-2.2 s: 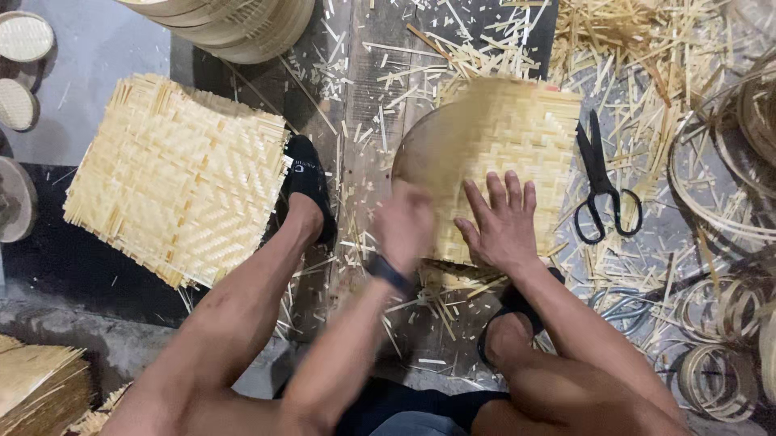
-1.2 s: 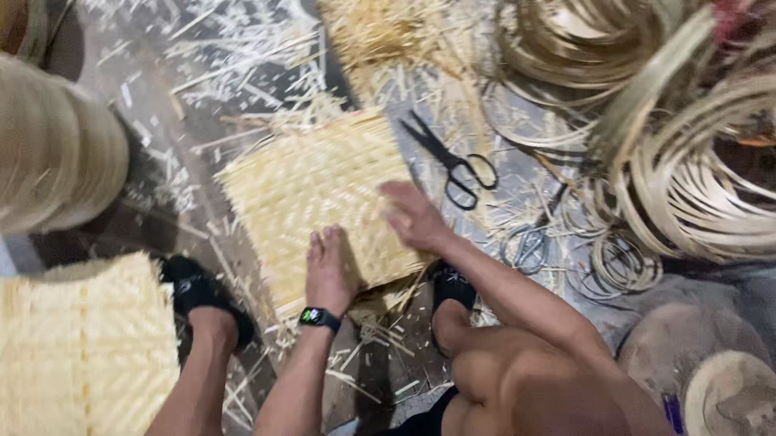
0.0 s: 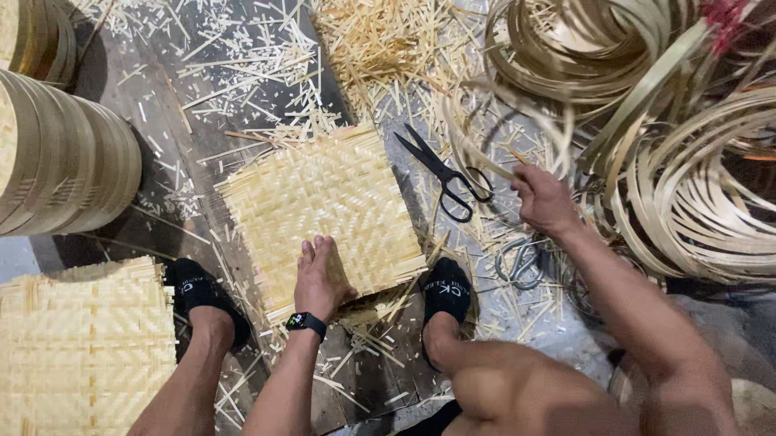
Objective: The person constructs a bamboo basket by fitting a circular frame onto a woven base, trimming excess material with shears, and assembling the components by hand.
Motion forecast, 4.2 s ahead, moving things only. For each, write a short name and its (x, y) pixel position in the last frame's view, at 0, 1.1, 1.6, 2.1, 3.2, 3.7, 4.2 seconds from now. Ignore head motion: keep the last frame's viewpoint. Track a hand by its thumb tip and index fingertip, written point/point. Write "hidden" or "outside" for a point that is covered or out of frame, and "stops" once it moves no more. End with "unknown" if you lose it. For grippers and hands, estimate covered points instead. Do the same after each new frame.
woven bamboo mat (basket base): (323, 220) (314, 244) stops
thin bamboo hoop: (507, 127) (418, 208) (432, 221) (417, 237) (436, 325) (329, 185) (330, 183)
pale bamboo hoop: (509, 127) outside outside hidden hidden hidden hidden
left hand: (352, 291)/(326, 238) (312, 232)/(340, 235) (305, 247)/(332, 251) (290, 279)/(322, 272) (235, 271)/(299, 313) (154, 273)/(201, 265) (152, 226)/(184, 248)
right hand: (515, 185)/(514, 184) outside outside (351, 296)/(353, 224) (300, 301)/(335, 297) (399, 128)/(381, 124) (428, 149)/(402, 125)

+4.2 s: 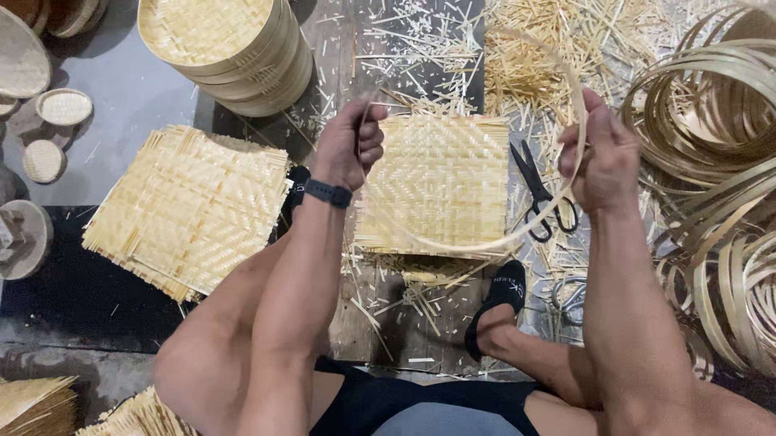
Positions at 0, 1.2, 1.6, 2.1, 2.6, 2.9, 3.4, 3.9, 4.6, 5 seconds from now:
woven bamboo mat (basket base): (433, 184) (433, 184) (433, 184) (433, 184) (433, 184) (433, 184) (433, 184) (433, 184) (438, 167) (434, 162)
thin bamboo hoop: (470, 140) (435, 212) (437, 210) (431, 180) (429, 183) (433, 183) (434, 191) (432, 192) (439, 174) (433, 167)
left hand: (372, 94)/(382, 119) (369, 178)/(374, 194) (371, 180)/(368, 196) (353, 178)/(359, 185) (368, 203)/(367, 187) (369, 202)/(366, 195) (369, 209)/(365, 207) (370, 211)/(364, 210) (428, 154)/(428, 144) (422, 147)/(424, 144)
right hand: (601, 111)/(580, 96) (502, 166)/(492, 191) (488, 167)/(504, 190) (494, 189)/(498, 180) (491, 198)/(496, 189) (492, 196)/(496, 190) (490, 202)/(496, 195) (493, 202)/(496, 199) (399, 265)/(401, 229) (414, 223)/(414, 205)

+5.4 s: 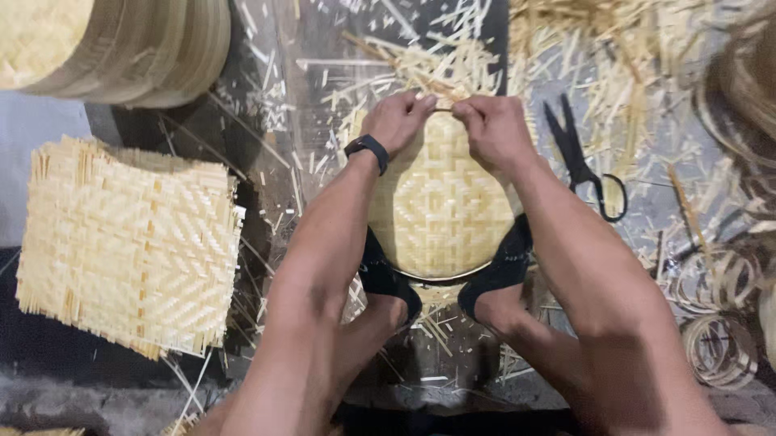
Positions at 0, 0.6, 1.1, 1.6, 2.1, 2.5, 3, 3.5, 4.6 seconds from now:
woven bamboo mat (basket base): (441, 191) (447, 197) (450, 195) (444, 200) (441, 206) (407, 241) (407, 241) (457, 180) (443, 226)
thin bamboo hoop: (441, 194) (452, 202) (454, 196) (449, 204) (443, 209) (407, 244) (407, 244) (457, 184) (445, 225)
round wooden mold: hidden hidden hidden hidden hidden hidden hidden (447, 144) (434, 209)
large black shears: (582, 170) (582, 170) (582, 170) (582, 170) (582, 170) (582, 170) (582, 170) (582, 170) (564, 200)
left hand: (432, 98)/(418, 114) (437, 101)/(427, 115) (452, 100)/(426, 126) (355, 141)/(347, 143) (355, 148)/(367, 178) (294, 181)/(299, 185) (327, 182)/(326, 191) (290, 169)/(315, 160) (479, 222)/(437, 169)
right hand: (461, 108)/(459, 109) (501, 131)/(503, 142) (506, 121)/(502, 150) (375, 121)/(394, 128) (366, 138)/(416, 152) (521, 163)/(542, 143) (524, 230)/(530, 218) (596, 168)/(567, 173) (541, 239)/(552, 236)

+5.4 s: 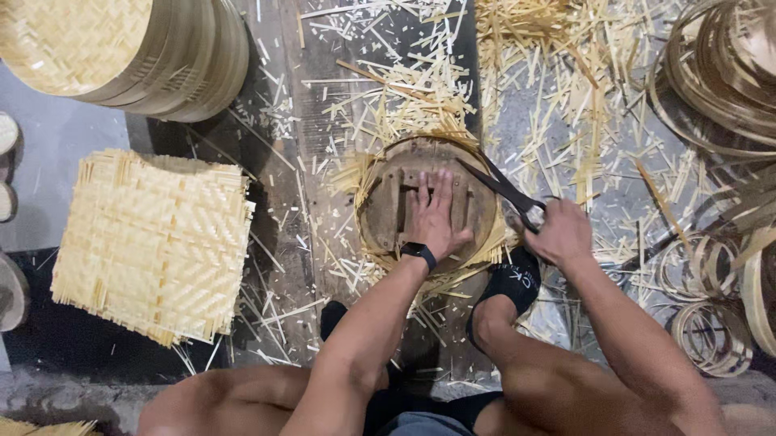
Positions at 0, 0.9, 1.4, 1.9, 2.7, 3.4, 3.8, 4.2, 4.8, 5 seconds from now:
woven bamboo mat (basket base): (424, 208) (428, 215) (421, 213) (416, 214) (421, 218) (415, 220) (410, 226) (411, 221) stops
thin bamboo hoop: (427, 208) (429, 214) (423, 214) (417, 214) (421, 218) (415, 220) (410, 226) (411, 221) stops
round wooden mold: (428, 203) (430, 212) (425, 213) (419, 213) (422, 215) (416, 219) (409, 224) (412, 219) stops
large black shears: (512, 196) (491, 170) (484, 164) (478, 165) (494, 170) (476, 180) (496, 188) (500, 180) (490, 177) (486, 180)
left hand: (468, 234)/(446, 171) (454, 252)/(460, 188) (438, 252)/(463, 205) (461, 235)/(422, 190) (438, 269)/(434, 208) (461, 204)/(396, 188) (459, 231)/(409, 187) (456, 248)/(426, 193) (441, 265)/(441, 205) (431, 270)/(443, 210)
right hand: (515, 221)/(551, 214) (512, 197)/(540, 183) (504, 189)/(529, 172) (486, 191)/(526, 172) (509, 194)/(535, 180) (492, 201)/(515, 181) (520, 212)/(543, 200) (517, 192)/(540, 195) (499, 197)/(535, 188) (501, 192)/(519, 184)

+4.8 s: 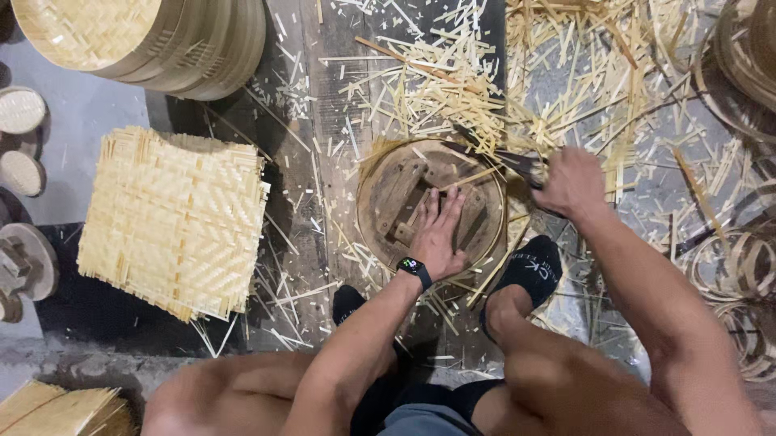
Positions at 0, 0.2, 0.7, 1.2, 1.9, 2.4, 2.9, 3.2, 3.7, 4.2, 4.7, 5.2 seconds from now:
woven bamboo mat (basket base): (430, 212) (434, 211) (431, 206) (434, 205) (436, 207) (435, 210) (432, 215) (434, 218) (431, 213) (434, 212) (447, 200) (428, 181)
thin bamboo hoop: (430, 212) (434, 211) (431, 206) (434, 205) (436, 207) (435, 210) (432, 215) (434, 218) (431, 213) (434, 212) (447, 200) (428, 181)
round wooden mold: (430, 208) (432, 208) (431, 205) (433, 203) (436, 206) (435, 210) (432, 215) (434, 218) (430, 213) (433, 212) (447, 200) (425, 181)
large black shears: (515, 163) (510, 166) (500, 157) (511, 168) (557, 148) (579, 233) (575, 151) (582, 156) stops
left hand: (457, 253)/(460, 192) (447, 258)/(463, 198) (487, 217)/(439, 183) (488, 238)/(451, 194) (448, 267)/(454, 219) (500, 134)/(457, 57) (474, 145)/(463, 144) (484, 159)/(472, 154) (417, 149)/(406, 151) (389, 152)/(383, 151) (370, 205)/(366, 206) (413, 251)/(411, 250)
right hand: (524, 185)/(564, 176) (526, 179)/(547, 172) (512, 188)/(547, 171) (525, 172)/(546, 177) (584, 181)/(602, 185) (597, 245)/(616, 239) (567, 196)/(607, 168) (500, 210)/(502, 214) (498, 221)/(507, 219) (495, 230)/(505, 226) (510, 215)/(519, 208) (499, 214)/(505, 223)

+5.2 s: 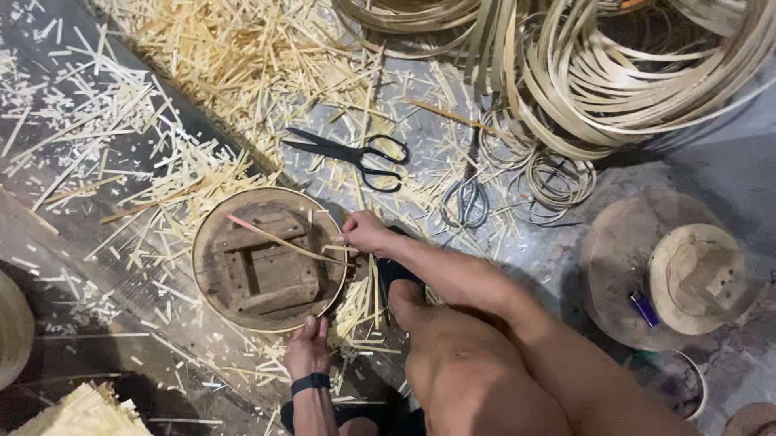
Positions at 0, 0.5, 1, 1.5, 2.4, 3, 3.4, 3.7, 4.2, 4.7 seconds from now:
woven bamboo mat (basket base): (269, 259) (239, 269) (193, 248) (176, 288) (219, 270) outside outside outside outside outside
thin bamboo hoop: (269, 259) (239, 269) (199, 252) (176, 288) (219, 270) outside outside outside outside outside
round wooden mold: (269, 259) (250, 262) (284, 224) (288, 241) (264, 246) (248, 250) stops
square woven bamboo mat: (85, 414) (85, 414) (85, 414) (85, 414) (85, 414) (85, 414) (85, 414) (85, 414) outside (140, 363)
left hand: (307, 321)/(306, 321) (248, 319)/(244, 329) (213, 296)/(200, 275) (62, 338)/(101, 325) (320, 273)/(298, 251) (6, 362)/(12, 339) outside outside (146, 429)/outside (193, 343)/(199, 345)
right hand: (337, 239)/(349, 240) (277, 257)/(279, 231) (322, 189)/(300, 195) (328, 210)/(307, 224) (325, 235)/(338, 233) (354, 249)/(350, 237) (354, 245)/(352, 237) (352, 244)/(351, 237) (347, 245)/(348, 239) (345, 232)/(351, 226)

